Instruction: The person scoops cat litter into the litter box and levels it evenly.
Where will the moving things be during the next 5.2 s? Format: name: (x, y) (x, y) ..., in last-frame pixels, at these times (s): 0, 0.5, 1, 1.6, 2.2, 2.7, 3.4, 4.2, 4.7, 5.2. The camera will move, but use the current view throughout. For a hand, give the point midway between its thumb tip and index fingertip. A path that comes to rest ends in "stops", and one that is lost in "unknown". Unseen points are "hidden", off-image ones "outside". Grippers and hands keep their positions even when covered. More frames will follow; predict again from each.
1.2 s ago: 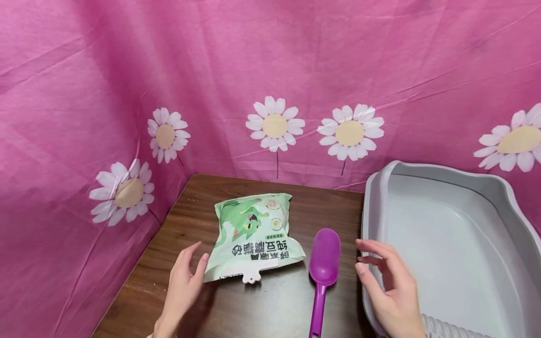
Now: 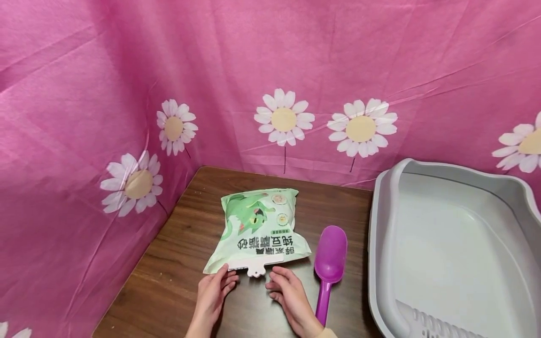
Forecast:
pale pink bag clip: (256, 264) (259, 262) (268, 258) (268, 257) (268, 258) (268, 258) (268, 260) (270, 262) (270, 263) (274, 270)
left hand: (234, 270) (239, 270) (247, 269) (246, 267) (245, 267) stops

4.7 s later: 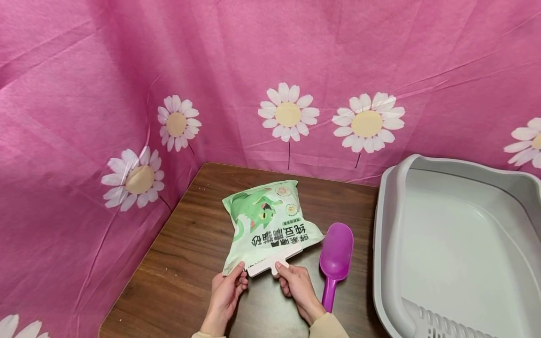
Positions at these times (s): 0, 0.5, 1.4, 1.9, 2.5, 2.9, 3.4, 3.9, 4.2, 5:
pale pink bag clip: (275, 261) (278, 267) (286, 277) (292, 279) (293, 281) (292, 283) (291, 284) (290, 286) stops
left hand: (248, 268) (247, 268) (248, 267) (247, 268) (247, 268) (248, 268) (247, 268) (245, 271) (243, 272) (234, 269)
right hand: (280, 274) (283, 280) (292, 291) (298, 293) (298, 297) (297, 299) (297, 300) (296, 300) (297, 298) (298, 295)

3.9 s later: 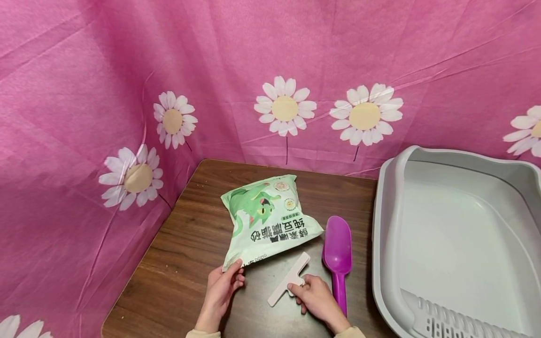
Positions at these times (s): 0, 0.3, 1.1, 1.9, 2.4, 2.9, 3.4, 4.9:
pale pink bag clip: (290, 280) (289, 282) (288, 283) (287, 285) (288, 285) (287, 285) (285, 290) (285, 290)
left hand: (245, 266) (243, 267) (235, 265) (238, 264) (239, 263) (245, 260) (253, 254) (271, 262)
right hand: (296, 293) (297, 292) (298, 289) (298, 288) (299, 288) (299, 286) (303, 274) (291, 252)

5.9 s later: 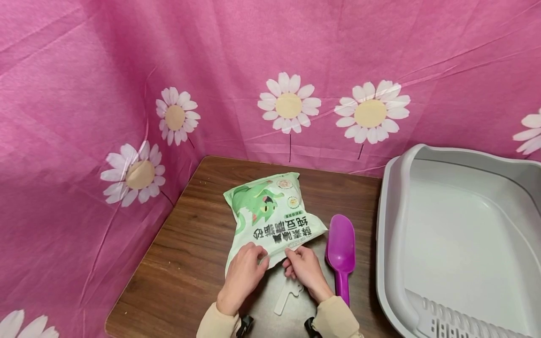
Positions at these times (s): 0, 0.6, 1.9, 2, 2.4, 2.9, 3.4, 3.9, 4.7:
left hand: (270, 262) (272, 259) (270, 233) (270, 230) (269, 226) (268, 220) (274, 217) (282, 227) (282, 222)
right hand: (291, 258) (291, 258) (291, 258) (290, 259) (292, 267) (295, 271) (303, 262) (306, 264) (306, 269)

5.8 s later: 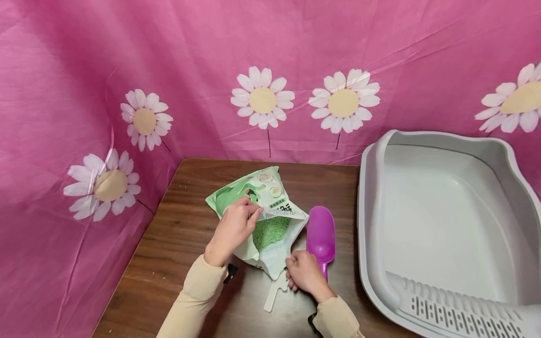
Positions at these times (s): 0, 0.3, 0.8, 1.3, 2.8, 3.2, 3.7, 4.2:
purple plastic scoop: (321, 247) (321, 247) (321, 247) (321, 247) (317, 248) (299, 258) (294, 260) (290, 259)
left hand: (266, 215) (266, 213) (265, 212) (264, 211) (260, 201) stops
right hand: (293, 268) (291, 267) (310, 264) (327, 283) (337, 291) (328, 298) (321, 299) (315, 294)

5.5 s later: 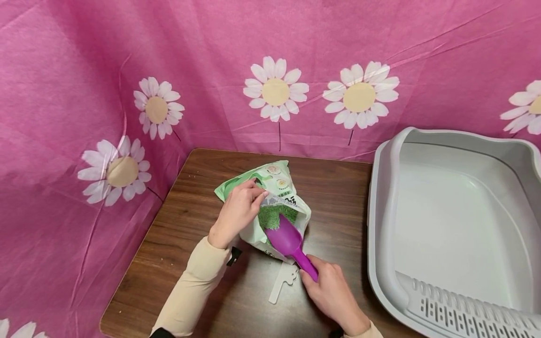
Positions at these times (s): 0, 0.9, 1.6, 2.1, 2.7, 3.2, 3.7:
purple plastic scoop: (289, 244) (281, 234) (278, 231) (283, 235) stops
right hand: (306, 273) (295, 257) (291, 252) (299, 262) (306, 264) stops

